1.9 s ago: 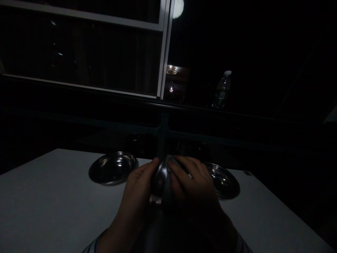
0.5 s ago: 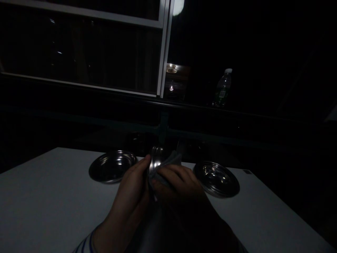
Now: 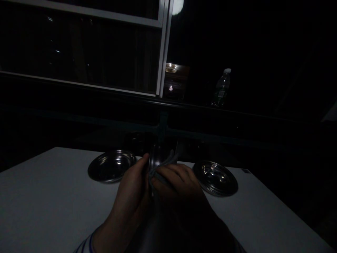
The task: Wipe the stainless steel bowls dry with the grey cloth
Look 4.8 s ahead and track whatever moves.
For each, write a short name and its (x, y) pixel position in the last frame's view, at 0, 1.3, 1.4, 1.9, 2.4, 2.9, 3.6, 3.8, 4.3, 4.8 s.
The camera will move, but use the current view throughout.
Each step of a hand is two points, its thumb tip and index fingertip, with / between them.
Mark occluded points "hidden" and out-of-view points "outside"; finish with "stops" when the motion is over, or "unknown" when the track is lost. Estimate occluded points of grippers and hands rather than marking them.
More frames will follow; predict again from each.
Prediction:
stainless steel bowl: hidden (157, 179) (161, 180) (161, 180) (161, 180) (161, 179) (159, 162) (154, 178) (157, 179) (159, 178)
grey cloth: (166, 166) (168, 173) (169, 177) (168, 178) (170, 178) (169, 177) (168, 169) (160, 176) (162, 179) (165, 181)
right hand: (157, 187)/(152, 176) (166, 181)/(160, 170) (174, 173)/(169, 160) (174, 173)/(170, 160) (176, 172)/(172, 158) (175, 173)/(171, 159) (154, 190)/(149, 176) (160, 181)/(157, 167) (167, 178)/(162, 163) (170, 178)/(165, 163)

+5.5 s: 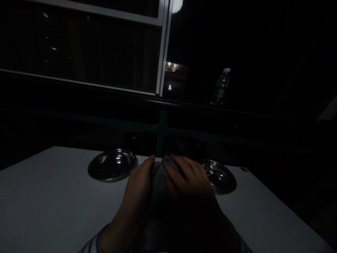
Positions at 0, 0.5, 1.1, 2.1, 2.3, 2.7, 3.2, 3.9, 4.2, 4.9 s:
stainless steel bowl: (157, 174) (159, 175) (162, 178) (164, 178) (158, 173) (165, 159) (166, 158) (163, 172) (164, 173) (170, 177)
grey cloth: (161, 180) (165, 179) (168, 177) (171, 176) (170, 165) (171, 164) (173, 165) (171, 172) (175, 171) (178, 178)
left hand: (155, 155)/(161, 166) (158, 156)/(165, 168) (160, 158)/(164, 171) (163, 160)/(163, 172) (160, 158)/(162, 163) (157, 154)/(160, 159) (159, 153)/(164, 159) (162, 156)/(165, 172) (160, 157)/(165, 169) (166, 161)/(164, 183)
right hand: (166, 180)/(159, 167) (174, 173)/(170, 160) (172, 177)/(169, 160) (177, 172)/(172, 158) (161, 185)/(156, 172) (159, 192)/(153, 182) (164, 184)/(159, 174) (169, 181)/(163, 172) (174, 182)/(167, 175) (183, 174)/(176, 165)

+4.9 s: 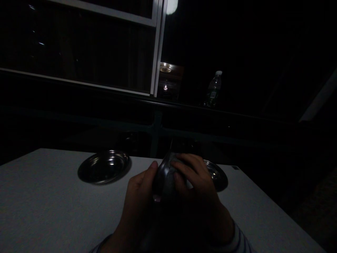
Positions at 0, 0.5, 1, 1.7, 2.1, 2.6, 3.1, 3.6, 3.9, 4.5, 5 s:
stainless steel bowl: (162, 179) (161, 179) (155, 181) (155, 181) (153, 183) (152, 183) (150, 180) (149, 177) (153, 162) (157, 162) (159, 163)
grey cloth: (171, 179) (172, 180) (165, 169) (164, 173) (169, 165) (165, 166) (161, 167) (158, 169) (163, 167) (164, 166) (169, 168)
left hand: (159, 162)/(157, 184) (158, 162)/(157, 185) (152, 158)/(160, 179) (153, 159)/(157, 184) (150, 159)/(154, 182) (151, 159)/(157, 174) unknown
right hand: (176, 174)/(169, 166) (176, 174)/(169, 165) (164, 183)/(158, 175) (166, 180)/(161, 173) (164, 182)/(158, 176) (159, 182)/(153, 173) (147, 196)/(140, 189) (158, 186)/(152, 178) (149, 194)/(145, 187) (151, 192)/(147, 185) (149, 195)/(146, 191)

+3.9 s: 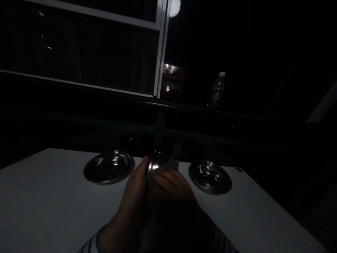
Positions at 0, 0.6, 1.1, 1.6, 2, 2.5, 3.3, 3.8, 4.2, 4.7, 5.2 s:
stainless steel bowl: (157, 162) (160, 162) (162, 163) (165, 179) (165, 178) (162, 164) (165, 181) (160, 171) (156, 164) (169, 183) (162, 164)
grey cloth: (166, 168) (167, 167) (173, 168) (177, 175) (175, 176) (172, 169) (173, 177) (168, 167) (167, 170) (178, 175) (171, 167)
left hand: (152, 156)/(156, 163) (155, 158)/(159, 169) (154, 158)/(159, 167) (157, 161)/(160, 174) (157, 161)/(161, 172) (153, 158)/(157, 165) (157, 161)/(162, 178) unknown
right hand: (153, 194)/(149, 187) (155, 191)/(151, 185) (153, 195)/(150, 191) (178, 173)/(173, 165) (178, 172)/(174, 165) (154, 200)/(151, 194) (175, 175)/(170, 169) (158, 190)/(154, 183) (150, 199)/(146, 194) (181, 171)/(176, 163) (157, 195)/(152, 188)

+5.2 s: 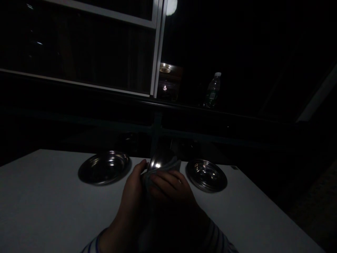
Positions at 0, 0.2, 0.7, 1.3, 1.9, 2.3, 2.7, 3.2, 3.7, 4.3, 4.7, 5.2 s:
stainless steel bowl: (159, 164) (159, 165) (157, 181) (156, 182) (163, 182) (161, 182) (160, 167) (164, 166) (167, 182) (169, 182) (160, 184) (169, 180)
grey cloth: (168, 167) (168, 166) (167, 170) (168, 168) (172, 178) (169, 179) (169, 169) (167, 168) (179, 176) (180, 176) (170, 169) (180, 177)
left hand: (148, 161)/(152, 169) (149, 161)/(154, 170) (154, 164)/(159, 175) (151, 162)/(163, 177) (151, 161)/(164, 180) (153, 161)/(163, 176) (149, 161)/(158, 171) (161, 166)/(162, 171) (166, 166)/(164, 183) (168, 167)/(168, 185) (165, 165)/(166, 180) (168, 167)/(173, 171)
right hand: (154, 195)/(149, 188) (156, 190)/(153, 183) (164, 184)/(161, 180) (162, 186)/(159, 181) (176, 174)/(170, 168) (171, 177)/(167, 172) (156, 195)/(152, 188) (164, 192)/(160, 185) (182, 170)/(178, 164) (182, 170)/(178, 164) (165, 187)/(162, 181) (184, 168)/(179, 159)

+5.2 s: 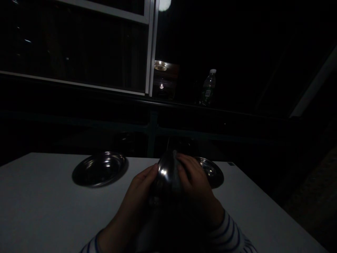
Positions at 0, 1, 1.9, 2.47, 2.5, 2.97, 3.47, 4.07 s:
stainless steel bowl: (165, 179) (162, 179) (155, 182) (155, 184) (154, 184) (163, 182) (166, 180) (158, 185)
grey cloth: (176, 176) (175, 177) (166, 167) (169, 167) (171, 166) (172, 176) (174, 173) (168, 168)
left hand: (164, 166)/(169, 170) (159, 163)/(161, 175) (158, 168)/(156, 177) (156, 167)/(153, 182) (156, 166)/(153, 182) (160, 167)/(159, 180) (163, 167)/(165, 175) (161, 167)/(162, 173)
right hand: (180, 166)/(175, 157) (179, 168)/(174, 160) (157, 188)/(155, 182) (161, 188)/(158, 182) (158, 193)/(154, 186) (172, 174)/(168, 167) (176, 171)/(171, 163) (161, 185)/(159, 177)

